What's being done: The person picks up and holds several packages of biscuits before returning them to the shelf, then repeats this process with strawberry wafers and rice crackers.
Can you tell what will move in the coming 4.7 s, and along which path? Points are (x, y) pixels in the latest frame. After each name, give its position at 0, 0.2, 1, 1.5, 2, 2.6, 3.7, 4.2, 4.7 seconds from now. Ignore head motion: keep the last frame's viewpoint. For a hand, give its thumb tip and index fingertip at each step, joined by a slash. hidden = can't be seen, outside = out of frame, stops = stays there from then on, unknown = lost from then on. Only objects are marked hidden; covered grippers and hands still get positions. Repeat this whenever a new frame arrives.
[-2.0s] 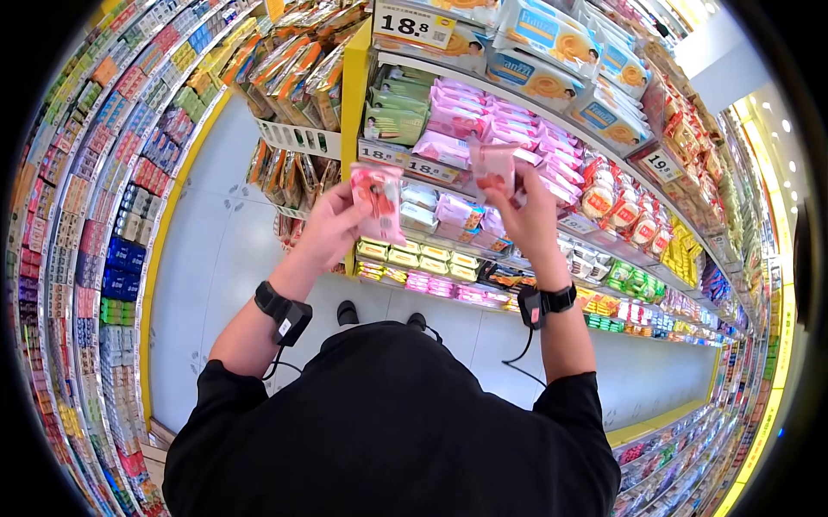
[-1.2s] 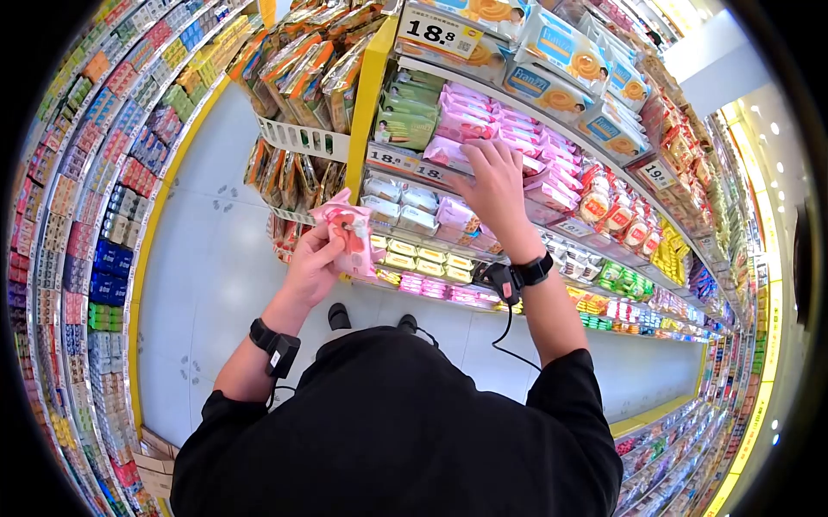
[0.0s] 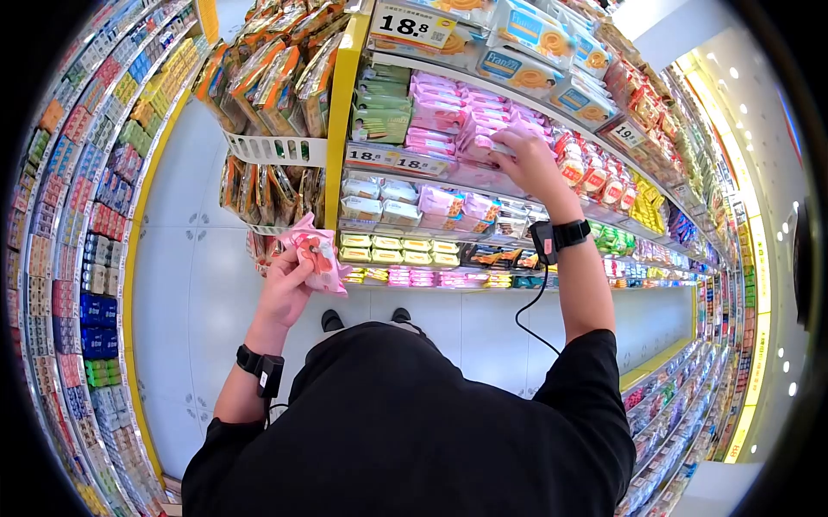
pink strawberry wafer packet: (305, 240) (307, 239) (387, 203) (359, 244) (343, 271) (389, 252) (381, 241) (414, 238) (418, 242)
pink strawberry wafer packet: (318, 260) (321, 258) (424, 216) (444, 125) (437, 119) (445, 127) (468, 118) (424, 211) (425, 219)
left hand: (307, 259)/(318, 241) (310, 257)/(320, 240) (418, 226)/(418, 207) (369, 251)/(367, 210) (349, 278)/(337, 237) (391, 265)/(383, 237) (388, 247)/(379, 221) (418, 253)/(413, 219) (416, 257)/(411, 232)
right hand: (496, 155)/(495, 140) (493, 154)/(490, 140) (428, 243)/(437, 226) (461, 139)/(466, 116) (445, 131)/(444, 122) (467, 139)/(470, 130) (461, 128)/(470, 106) (439, 219)/(450, 207) (438, 233)/(437, 218)

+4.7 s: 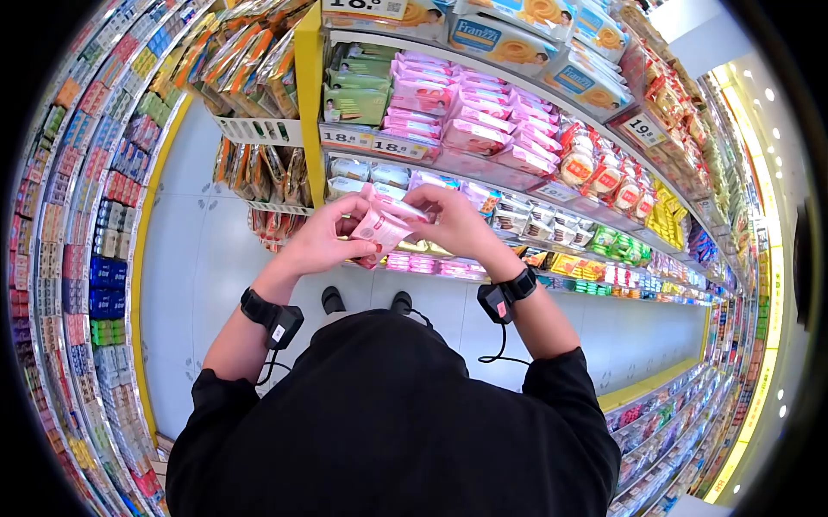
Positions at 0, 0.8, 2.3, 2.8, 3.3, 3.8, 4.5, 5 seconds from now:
pink strawberry wafer packet: (379, 233) (332, 229) (346, 214) (395, 201) (394, 201) (382, 207) (388, 178) (416, 110)
pink strawberry wafer packet: (396, 207) (409, 94) (411, 107) (419, 111) (419, 111) (419, 111) (419, 111) hidden
left hand: (374, 248)/(374, 221) (333, 236)/(328, 209) (348, 223)/(346, 195) (394, 216)/(391, 188) (391, 214)/(388, 188) (369, 210)/(379, 193) (389, 195)/(382, 158) (344, 194)/(342, 186)
right hand: (404, 224)/(406, 207) (426, 107)/(427, 90) (425, 110)/(433, 96) (437, 157)/(439, 138) (476, 135)/(482, 132) (493, 141)/(492, 130) (414, 200)/(412, 193) (429, 124)/(433, 101)

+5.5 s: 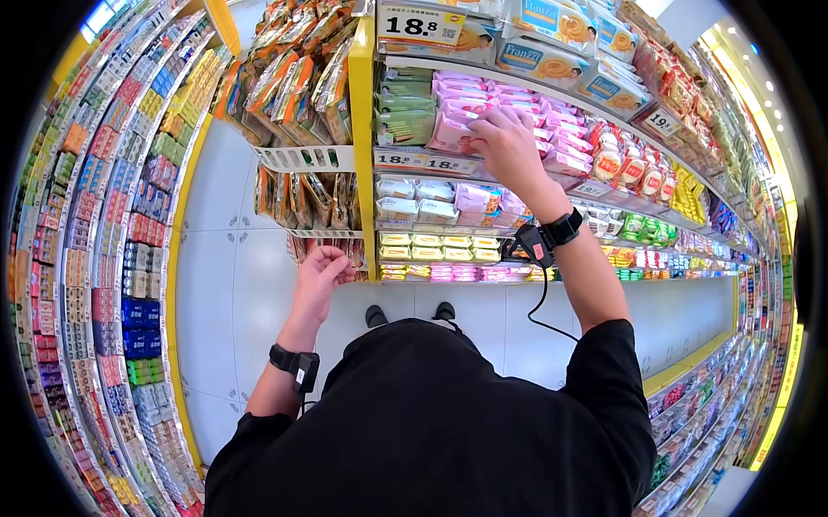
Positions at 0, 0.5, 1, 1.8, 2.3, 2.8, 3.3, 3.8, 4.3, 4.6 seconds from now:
left hand: (343, 256)/(342, 255) (332, 256)/(331, 255) (334, 262)/(334, 261) (425, 251)/(416, 274) (577, 191)/(592, 173) (566, 168)/(581, 160) (569, 173)/(579, 157) (470, 268)/(468, 274) (446, 311)/(446, 314) (458, 307)/(456, 310)
right hand: (476, 138)/(470, 127) (482, 139)/(468, 129) (501, 166)/(502, 149) (551, 274)/(555, 269) (596, 289)/(597, 285) (593, 290)/(593, 286) (592, 299)/(590, 296) (577, 292)/(578, 288) (570, 240)/(575, 233) (564, 226)/(566, 217)

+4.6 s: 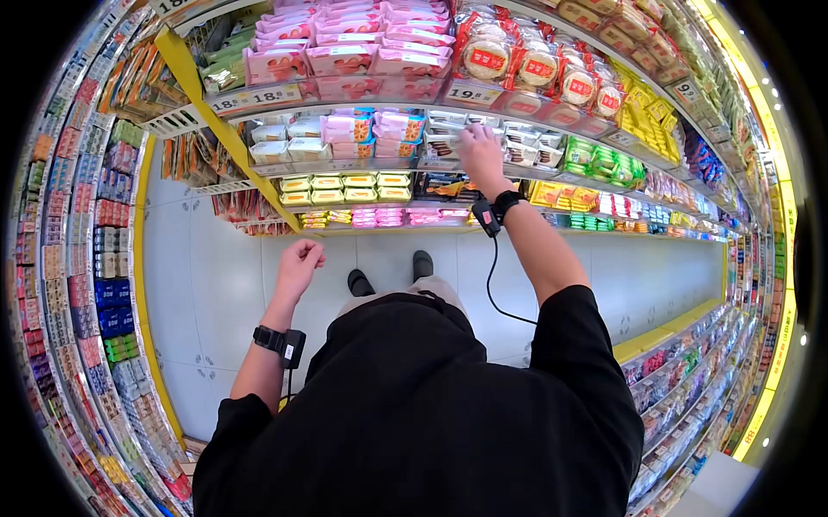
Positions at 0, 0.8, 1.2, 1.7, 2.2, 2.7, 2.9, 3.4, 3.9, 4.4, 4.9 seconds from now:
white chocolate biscuit packet: (442, 147) (442, 147) (450, 146) (475, 187) (470, 223) (451, 169) (458, 143) stops
white chocolate biscuit packet: (481, 147) (483, 150) (482, 146) (494, 160) (479, 200) (501, 176) (505, 144) (486, 145) stops
left hand: (321, 246)/(323, 250) (449, 153)/(446, 139) (450, 151)/(452, 143) (467, 192)/(470, 175) (475, 240)/(465, 223) (450, 185)/(448, 175) (450, 153)/(451, 139) (442, 144)/(450, 138) (448, 143)/(452, 137) (455, 143)/(460, 122) (452, 154)/(457, 124)
right hand: (462, 149)/(462, 137) (486, 155)/(493, 140) (489, 157)/(489, 145) (510, 171)/(513, 159) (494, 203)/(491, 188) (513, 173)/(514, 164) (515, 147)/(521, 142) (495, 150)/(502, 147) (497, 148)/(502, 145) (515, 154)/(522, 134) (514, 156)/(522, 132)

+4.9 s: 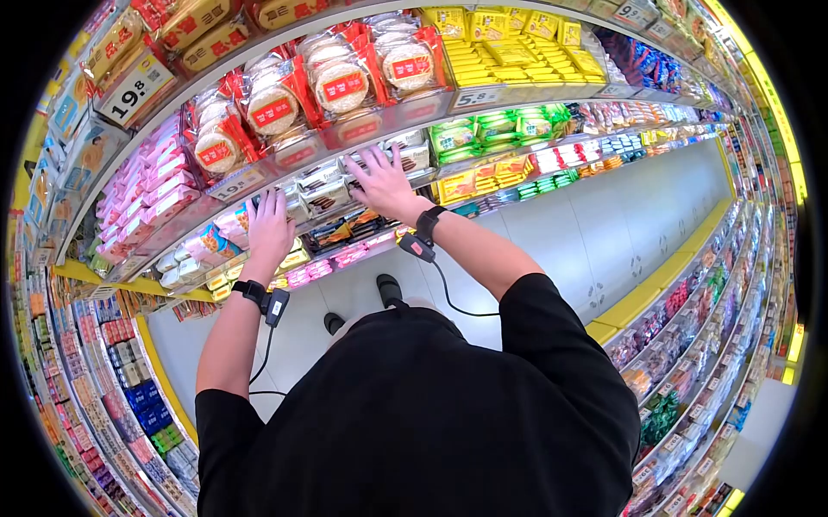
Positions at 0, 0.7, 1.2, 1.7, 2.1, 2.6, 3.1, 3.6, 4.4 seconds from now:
left hand: (291, 222)/(281, 191) (292, 225)/(273, 194) (347, 259)/(338, 263) (453, 201)/(448, 192) (504, 147)/(500, 135) (494, 133)/(494, 130) (495, 135)/(493, 132) (500, 135)/(501, 122) (460, 210)/(451, 206)
right hand: (353, 190)/(350, 160) (373, 188)/(368, 161) (460, 235)/(463, 228) (522, 187)/(525, 184) (540, 140)/(544, 127) (540, 134)/(540, 123) (545, 132)/(540, 121) (553, 143)/(552, 132) (532, 61)/(533, 42)

